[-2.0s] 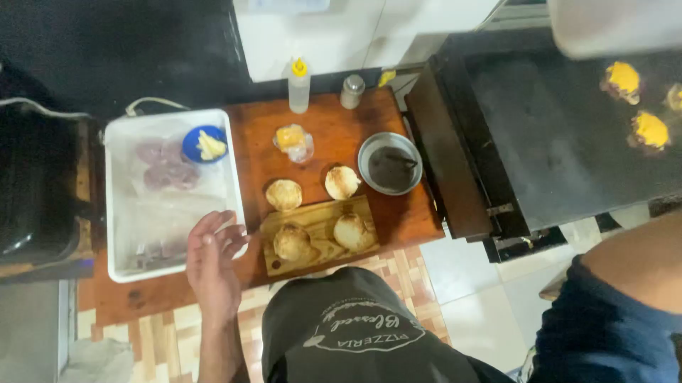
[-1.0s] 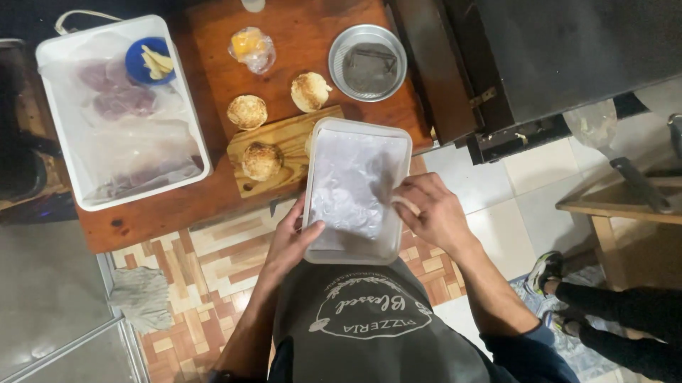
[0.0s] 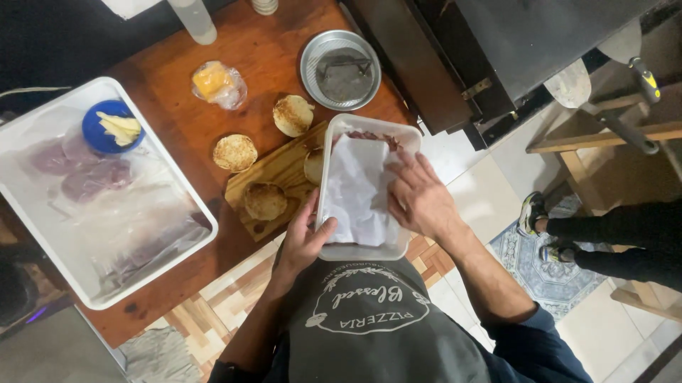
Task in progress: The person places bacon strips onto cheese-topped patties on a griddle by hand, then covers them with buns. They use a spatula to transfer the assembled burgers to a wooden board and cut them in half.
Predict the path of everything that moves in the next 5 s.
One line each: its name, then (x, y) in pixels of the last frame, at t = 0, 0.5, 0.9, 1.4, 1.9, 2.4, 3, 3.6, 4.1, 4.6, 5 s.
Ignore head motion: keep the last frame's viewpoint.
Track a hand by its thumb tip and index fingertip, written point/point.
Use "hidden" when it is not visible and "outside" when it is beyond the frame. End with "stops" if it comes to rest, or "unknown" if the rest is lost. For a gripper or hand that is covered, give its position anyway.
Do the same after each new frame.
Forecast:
clear plastic tub of bacon: (367, 188) (380, 187) (390, 197) (485, 233) (563, 236) (632, 189) outside outside outside outside outside
white paper towel: (357, 191) (344, 224) (372, 237) (463, 261) (538, 254) (605, 200) outside outside outside outside outside
left hand: (334, 223)/(319, 191) (340, 225)/(327, 190) (344, 233)/(344, 191) (433, 247)/(445, 209) (510, 233)/(529, 203) (579, 189)/(596, 164) (665, 156)/(658, 123) outside outside outside outside
right hand: (392, 202)/(394, 192) (351, 257)/(338, 249) (414, 230)/(411, 223) (497, 243)/(494, 227) (574, 248)/(576, 231) (654, 203)/(654, 190) outside outside outside outside outside

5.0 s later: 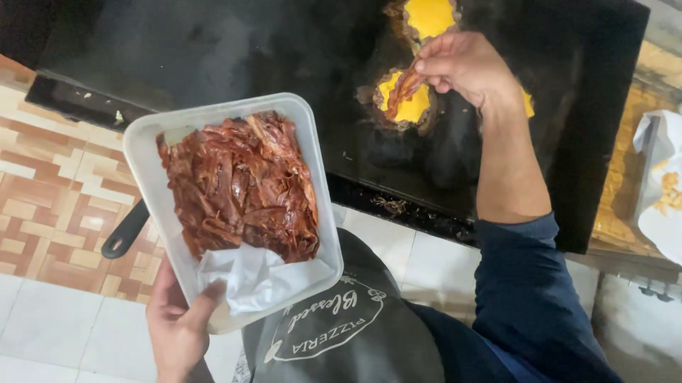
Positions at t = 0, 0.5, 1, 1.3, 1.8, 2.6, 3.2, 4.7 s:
clear plastic tub of bacon: (237, 207) (236, 205) (271, 188) (304, 180) (314, 178) (302, 184) (270, 168) (270, 175)
white paper towel: (257, 278) (257, 275) (280, 258) (298, 249) (302, 245) (293, 247) stops
bacon strip: hidden hidden hidden hidden (322, 122) (422, 105) (429, 79) (423, 90)
left hand: (219, 285)/(191, 241) (219, 284)/(185, 239) (245, 263)/(216, 216) (263, 249)/(237, 198) (272, 248)/(248, 196) (266, 247)/(239, 195) (263, 248)/(224, 206) (264, 253)/(225, 211)
right hand: (421, 60)/(424, 53) (413, 67)/(417, 53) (403, 104)/(409, 81) (417, 100)/(421, 84) (338, 154)/(340, 141) (423, 117)/(425, 112) (435, 79)/(434, 85) (430, 100)/(429, 94)

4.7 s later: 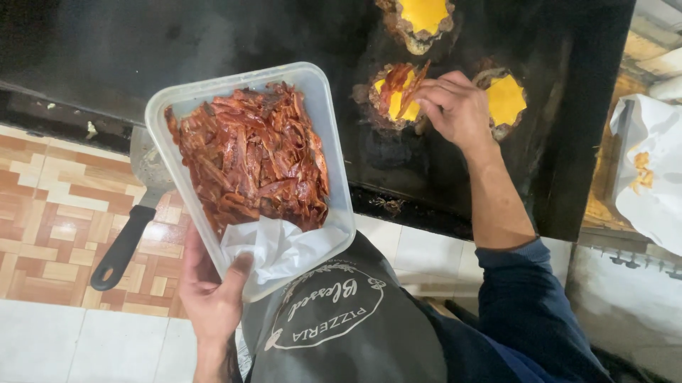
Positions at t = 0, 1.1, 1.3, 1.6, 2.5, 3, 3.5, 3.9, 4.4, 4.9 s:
clear plastic tub of bacon: (254, 176) (250, 177) (253, 177) (259, 172) (299, 161) (300, 161) (264, 169) (268, 161) (264, 166) (304, 161)
white paper towel: (277, 248) (271, 247) (275, 246) (279, 243) (295, 232) (296, 232) (278, 235) (286, 232) (283, 235) (301, 231)
bacon strip: (412, 89) (401, 97) (410, 92) (406, 81) (408, 111) stops
bacon strip: hidden hidden hidden hidden hidden (315, 189) (413, 98) (422, 86) (418, 92) (428, 117)
left hand: (246, 257)/(205, 213) (243, 256)/(201, 216) (243, 256)/(203, 216) (248, 253)/(208, 212) (267, 234)/(237, 187) (267, 235)/(234, 189) (250, 244)/(213, 204) (257, 240)/(217, 200) (253, 243)/(214, 204) (273, 236)/(243, 190)
right hand: (419, 100)/(418, 94) (411, 83)/(411, 82) (422, 87)/(428, 79) (411, 93)/(417, 74) (315, 181)/(313, 160) (331, 194)/(333, 187) (416, 118)/(412, 122) (430, 92)/(429, 102) (422, 93)/(431, 75) (409, 110)/(412, 97)

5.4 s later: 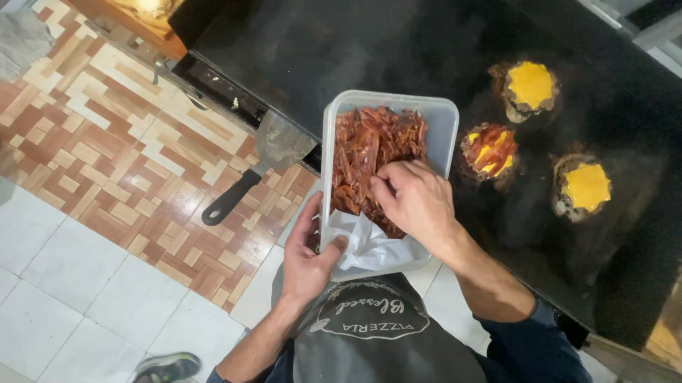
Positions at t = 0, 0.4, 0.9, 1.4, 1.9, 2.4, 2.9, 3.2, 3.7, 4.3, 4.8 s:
clear plastic tub of bacon: (384, 183) (379, 181) (382, 183) (384, 189) (379, 189) (397, 191) (374, 173) (375, 174) (379, 167) (409, 164) (426, 167)
white paper towel: (365, 243) (359, 239) (360, 239) (359, 243) (354, 245) (368, 247) (370, 240) (382, 243) (386, 234) (401, 229) (404, 230)
bacon strip: hidden hidden hidden hidden (389, 169) (450, 167) (594, 63) (569, 39) (559, 56) (570, 64) (622, 52)
left hand: (342, 239)/(322, 193) (335, 235)/(315, 189) (337, 234)/(317, 184) (337, 234)/(320, 184) (332, 239)/(316, 187) (343, 237)/(332, 186) (339, 236)/(320, 196) (348, 238)/(331, 199) (357, 231)/(338, 194) (372, 226)/(351, 183) (382, 225)/(365, 177)
right hand: (373, 181)/(384, 178) (393, 187)/(386, 178) (386, 190)/(379, 178) (381, 195)/(362, 180) (400, 161)/(399, 154) (468, 162)/(467, 157) (606, 56)/(607, 57) (584, 31)/(583, 29) (571, 54)/(578, 41) (583, 64)/(582, 50) (435, 171)/(418, 150)

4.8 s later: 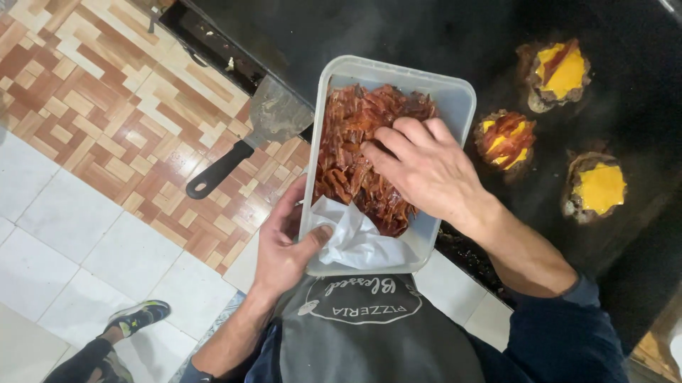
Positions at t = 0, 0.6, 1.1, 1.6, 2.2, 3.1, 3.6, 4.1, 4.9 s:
clear plastic tub of bacon: (382, 167) (384, 172) (345, 164) (350, 167) (349, 164) (390, 169) (381, 170) (372, 175) (349, 166)
bacon strip: hidden (400, 174) (615, 34) (588, 42) (581, 37) (600, 54) stops
bacon strip: hidden hidden hidden hidden hidden hidden hidden (464, 123) (593, 52)
left hand: (328, 229)/(314, 175) (326, 230)/(312, 178) (312, 230)/(288, 184) (315, 230)/(291, 183) (316, 228)/(295, 186) (336, 231)/(319, 180) (333, 229)/(315, 180) (327, 232)/(309, 183) (322, 229)/(295, 181)
right hand: (389, 172)/(370, 148) (433, 176)/(422, 153) (617, 53)/(626, 49) (591, 52)/(596, 52) (575, 55)/(590, 39) (412, 142)/(423, 139) (393, 147)/(399, 124) (466, 128)/(463, 124) (594, 50)/(591, 65)

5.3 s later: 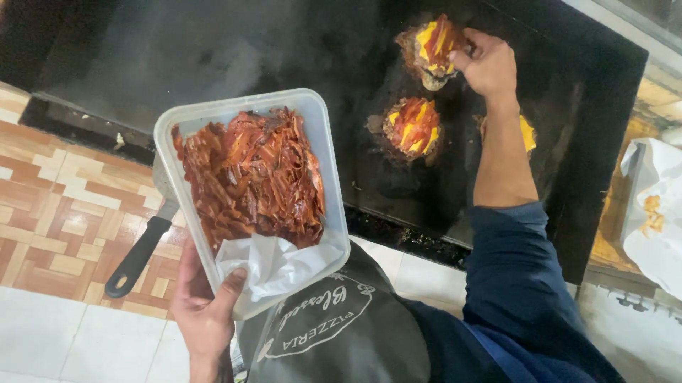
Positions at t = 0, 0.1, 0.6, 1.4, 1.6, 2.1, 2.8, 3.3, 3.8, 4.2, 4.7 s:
clear plastic tub of bacon: (256, 198) (257, 198) (290, 191) (292, 188) (290, 188) (288, 186) (231, 186) (241, 184) (250, 179) (289, 183) (297, 187)
white paper towel: (272, 266) (272, 266) (282, 261) (283, 265) (281, 265) (279, 258) (270, 269) (279, 267) (283, 261) stops
bacon strip: hidden hidden hidden (293, 215) (294, 202) (318, 207) (520, 87) (494, 107) (498, 113) (492, 126) (476, 156)
left hand: (241, 273)/(203, 232) (242, 271)/(204, 232) (255, 264)/(228, 220) (256, 266)/(224, 219) (254, 265)/(220, 218) (254, 260)/(225, 214) (227, 276)/(199, 235) (239, 271)/(211, 232) (243, 267)/(216, 231) (257, 255)/(228, 211) (260, 259)/(230, 211)
right hand: (455, 56)/(467, 36) (448, 61)/(460, 37) (448, 88)/(442, 86) (304, 212)/(307, 204) (316, 204)/(318, 200) (353, 199)/(357, 194) (545, 94)/(543, 93) (489, 134)/(494, 134) (493, 123)/(503, 103) (491, 132)/(495, 116) (305, 184)/(312, 164)

